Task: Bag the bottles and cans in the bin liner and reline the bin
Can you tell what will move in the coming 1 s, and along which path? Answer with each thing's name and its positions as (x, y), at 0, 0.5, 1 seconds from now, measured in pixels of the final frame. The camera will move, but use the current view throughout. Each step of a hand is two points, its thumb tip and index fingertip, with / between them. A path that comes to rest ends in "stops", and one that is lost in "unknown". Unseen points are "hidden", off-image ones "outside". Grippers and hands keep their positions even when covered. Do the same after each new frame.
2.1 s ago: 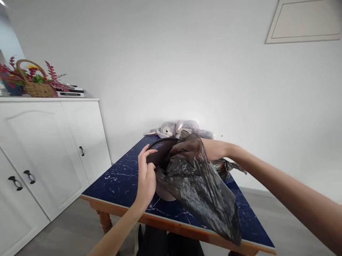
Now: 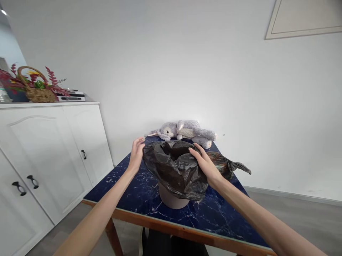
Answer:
small taupe plastic bin: (175, 183) (176, 182) (187, 191)
empty black bin liner: (176, 168) (179, 169) (194, 179)
left hand: (145, 143)/(145, 139) (161, 199)/(150, 166) (151, 189)/(150, 182)
right hand: (191, 148)/(194, 142) (206, 156)/(201, 148) (199, 184)/(199, 182)

